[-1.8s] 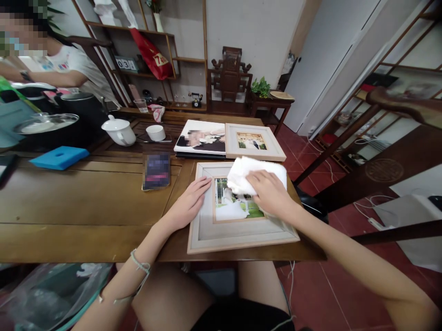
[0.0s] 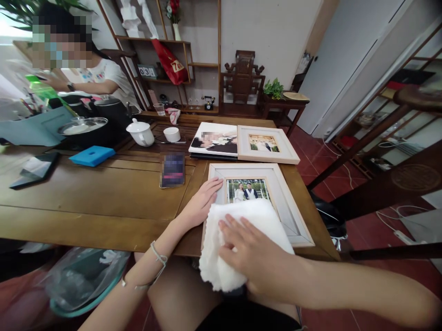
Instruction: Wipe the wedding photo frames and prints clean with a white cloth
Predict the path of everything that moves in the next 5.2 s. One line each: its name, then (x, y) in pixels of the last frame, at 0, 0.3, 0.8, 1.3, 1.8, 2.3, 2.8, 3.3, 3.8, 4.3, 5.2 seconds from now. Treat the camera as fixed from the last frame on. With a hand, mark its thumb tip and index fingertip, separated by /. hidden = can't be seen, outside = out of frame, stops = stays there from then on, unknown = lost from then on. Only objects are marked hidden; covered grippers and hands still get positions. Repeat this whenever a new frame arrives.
white cloth: (242, 241) (273, 194) (225, 170) (270, 168) (260, 214) (274, 179) (250, 223) (269, 179) (253, 222) (251, 194) (246, 161)
right hand: (243, 269)/(223, 248) (269, 219)/(256, 200) (234, 182)/(217, 172) (275, 183)/(261, 170) (265, 233)/(246, 219) (266, 195)/(256, 180) (251, 250)/(235, 226) (263, 197)/(254, 181) (253, 247)/(236, 225) (240, 211)/(233, 197) (247, 177)/(234, 163)

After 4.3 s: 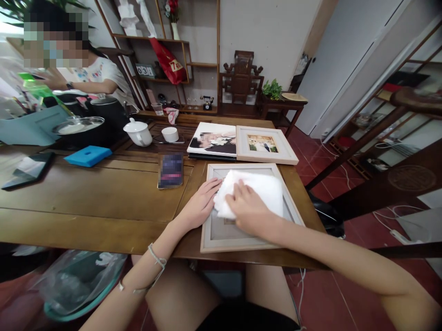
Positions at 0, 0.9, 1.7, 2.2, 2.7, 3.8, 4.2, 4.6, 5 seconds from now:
white cloth: (250, 195) (246, 161) (282, 171) (245, 191) (237, 250) (292, 196) (283, 180) (281, 197) (263, 171)
right hand: (239, 212)/(233, 197) (246, 177)/(233, 163) (278, 183)/(269, 172) (239, 209)/(228, 203) (231, 267)/(223, 258) (293, 210)/(272, 204) (281, 193)/(267, 189) (281, 213)/(265, 205) (267, 187)/(253, 167)

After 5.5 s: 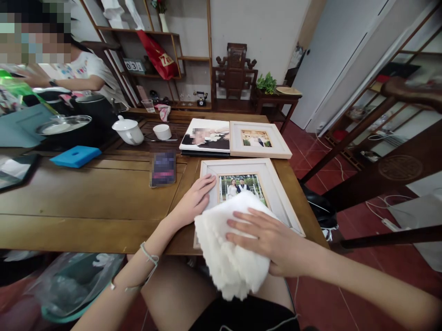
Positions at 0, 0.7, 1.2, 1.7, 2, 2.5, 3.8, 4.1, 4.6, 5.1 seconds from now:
white cloth: (236, 241) (248, 217) (252, 173) (226, 164) (254, 162) (236, 242) (263, 164) (250, 206) (252, 170) (236, 232)
right hand: (265, 257)/(228, 237) (260, 239)/(236, 220) (256, 191)/(239, 174) (232, 175)/(219, 173) (256, 174)/(244, 171) (241, 269)/(215, 241) (268, 180)/(250, 165) (252, 226)/(233, 206) (249, 188)/(239, 174) (253, 248)/(224, 236)

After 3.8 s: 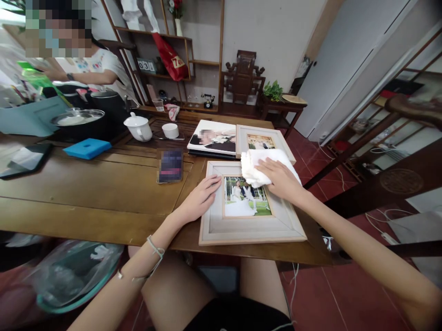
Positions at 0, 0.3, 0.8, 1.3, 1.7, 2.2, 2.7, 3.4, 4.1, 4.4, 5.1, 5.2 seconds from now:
white cloth: (268, 168) (254, 208) (257, 174) (239, 231) (272, 169) (278, 222) (227, 165) (263, 176) (267, 212) (265, 180) (271, 201) (272, 205)
right hand: (272, 184)/(255, 168) (256, 227)/(238, 207) (253, 190)/(244, 177) (256, 248)/(229, 235) (277, 184)/(260, 171) (282, 218)/(266, 213) (230, 177)/(214, 168) (259, 190)/(246, 180) (296, 227)/(267, 216) (264, 194)/(252, 185) unknown

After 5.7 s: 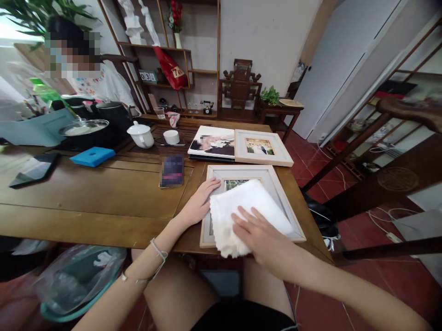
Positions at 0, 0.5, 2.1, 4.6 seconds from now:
white cloth: (247, 216) (277, 229) (280, 224) (280, 224)
wooden frame with green garden wedding photo: (247, 197) (246, 200) hidden (278, 157)
wooden frame with golden arch wedding photo: (260, 147) (260, 147) (260, 147) (240, 131)
left hand: (215, 196)/(224, 185) (216, 196)/(214, 179) unknown
right hand: (262, 239)/(233, 229) (306, 243)/(280, 237) (331, 217)/(311, 194) (301, 161)/(301, 157)

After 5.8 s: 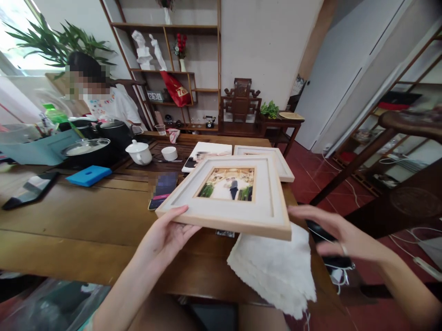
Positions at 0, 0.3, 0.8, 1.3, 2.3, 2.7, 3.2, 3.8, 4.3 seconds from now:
white cloth: (275, 265) (273, 273) (362, 257) (299, 248) (274, 210) (270, 201) (282, 174) (248, 202) (235, 211)
wooden frame with golden arch wedding photo: (227, 185) (220, 202) (227, 219) (233, 226) (235, 229) (232, 217) stops
left hand: (188, 209)/(189, 195) (179, 234)/(180, 216) (192, 249)/(191, 232) (202, 265)/(193, 245) (206, 212)/(210, 203) (209, 196)/(215, 188) (206, 200)/(215, 189) stops
right hand: (310, 243)/(292, 213) (288, 266)/(268, 244) (371, 252)/(366, 254) (312, 235)/(300, 236) (284, 203)/(283, 194) (280, 195)/(277, 189) (283, 190)/(284, 176) (253, 221)/(242, 212) (251, 226)/(235, 215)

